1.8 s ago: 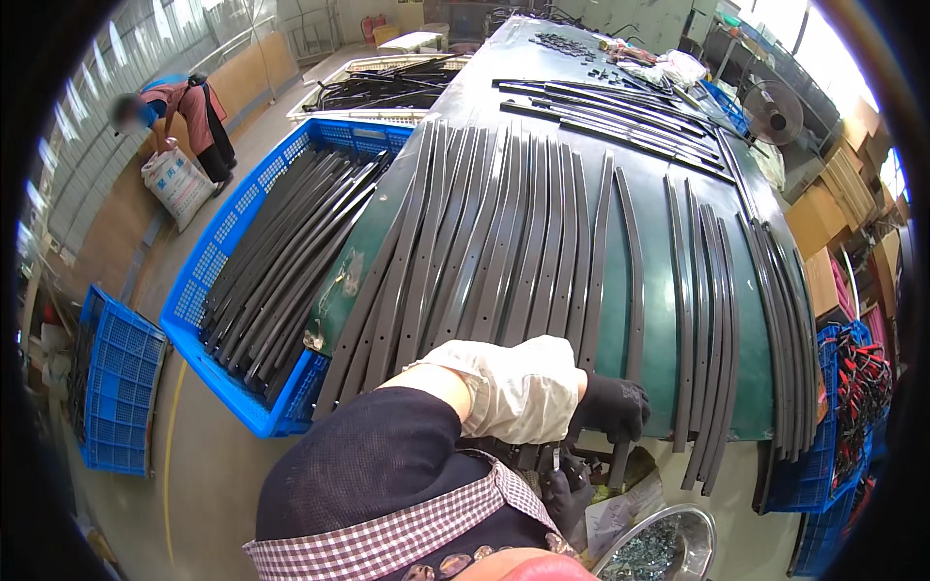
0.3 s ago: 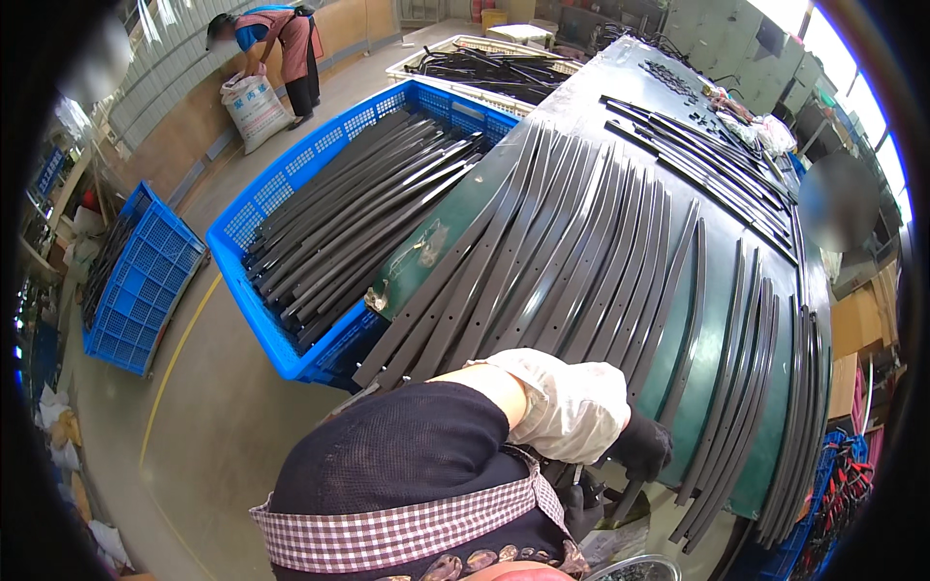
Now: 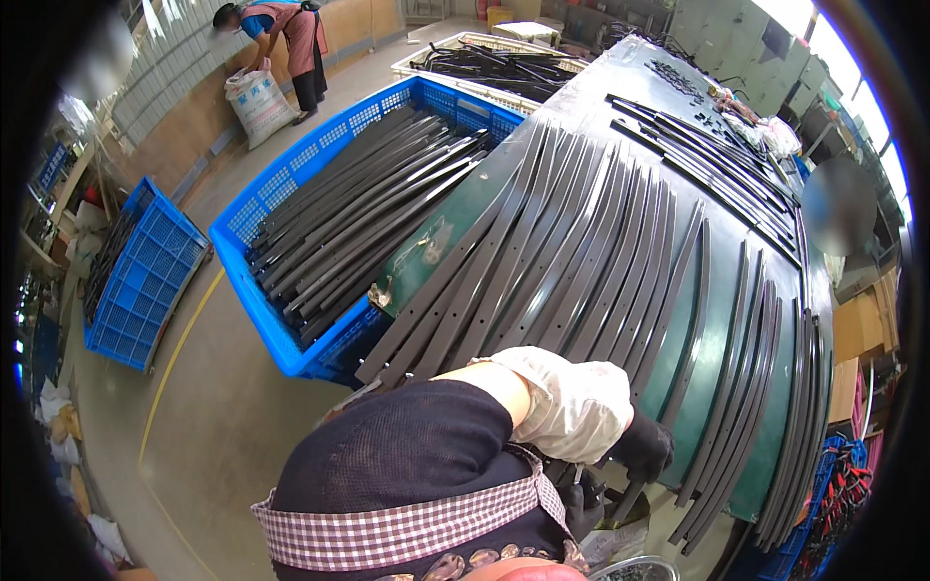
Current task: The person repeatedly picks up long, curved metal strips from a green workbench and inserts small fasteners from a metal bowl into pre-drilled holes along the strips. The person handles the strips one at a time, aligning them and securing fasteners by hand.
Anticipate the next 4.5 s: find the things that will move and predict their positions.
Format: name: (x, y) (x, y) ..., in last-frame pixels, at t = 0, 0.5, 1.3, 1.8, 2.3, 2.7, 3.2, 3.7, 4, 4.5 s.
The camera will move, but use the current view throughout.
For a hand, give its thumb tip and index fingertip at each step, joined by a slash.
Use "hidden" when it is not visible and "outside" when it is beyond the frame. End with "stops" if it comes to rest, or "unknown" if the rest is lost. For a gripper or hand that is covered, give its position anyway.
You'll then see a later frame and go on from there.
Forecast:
long curved dark metal strip: (693, 349) (694, 352) (674, 396) (679, 387) (682, 375) (682, 379) (680, 384) (671, 399) stops
small metal fastener: hidden hidden (560, 516) (551, 526) (553, 520) (552, 518) (550, 522) (579, 531) (594, 519) (605, 516)
right hand: (575, 487)/(585, 471) (575, 490)/(585, 472) (549, 528)/(569, 518) (542, 531)/(560, 524) (546, 526)/(563, 517) (544, 526)/(561, 518) (543, 527)/(559, 519) (569, 538)/(582, 533) (582, 525)/(595, 524) (599, 511)/(605, 511)

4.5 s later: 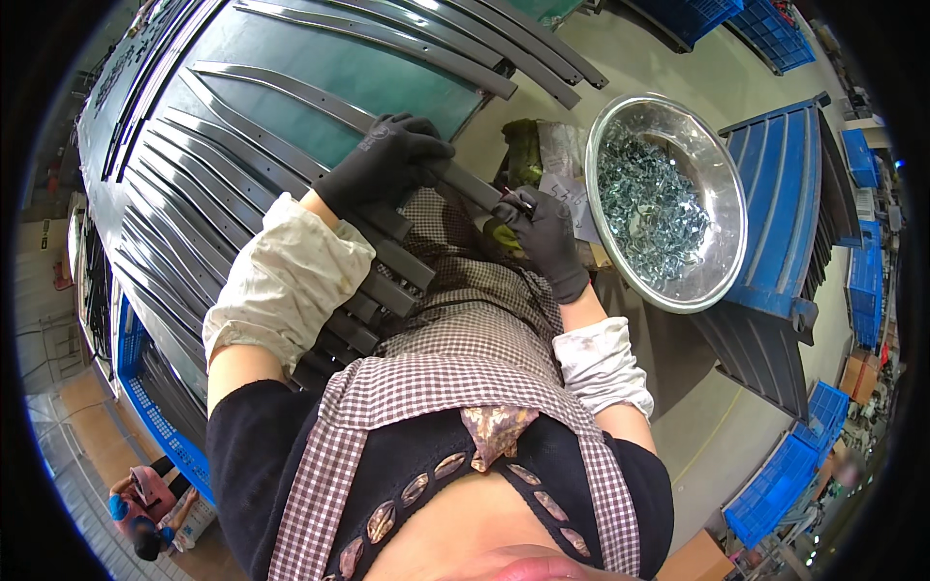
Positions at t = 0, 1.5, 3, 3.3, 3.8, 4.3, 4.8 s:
long curved dark metal strip: (353, 116) (312, 131) stops
long curved dark metal strip: (382, 39) (369, 36) (342, 89) (342, 89) (360, 95) (367, 108) (371, 110)
small metal fastener: hidden hidden (507, 241) (502, 252) (515, 225) (514, 216) (520, 215)
left hand: (431, 179)/(450, 150) (440, 77)/(453, 54) (479, 261)/(492, 234) (481, 254)/(504, 240) (446, 180)/(477, 145) (451, 180)/(474, 156) (449, 183)/(470, 154)
right hand: (500, 208)/(505, 196) (629, 226)/(634, 216) (498, 271)/(498, 249) (494, 272)/(486, 257) (518, 245)/(517, 229) (509, 220)/(512, 197) (529, 230)/(532, 228)

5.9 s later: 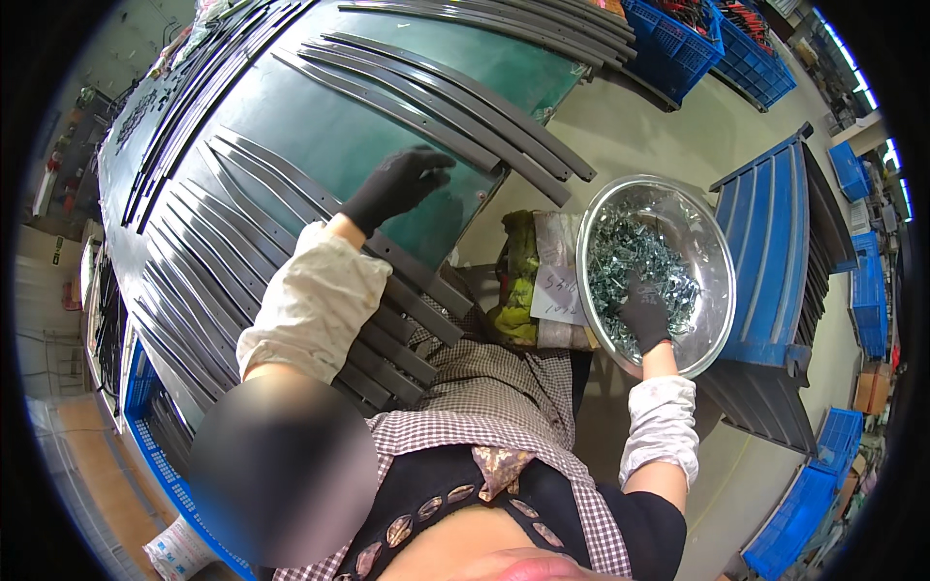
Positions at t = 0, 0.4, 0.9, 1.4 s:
long curved dark metal strip: (391, 110) (385, 126) (397, 155) (398, 156)
left hand: (438, 186)/(448, 166) (451, 176)/(462, 154) (487, 229)/(494, 211) (482, 234)/(491, 213)
right hand: (618, 300)/(630, 272) (625, 292)/(631, 282) (638, 287)/(645, 286) (644, 293)/(647, 296)

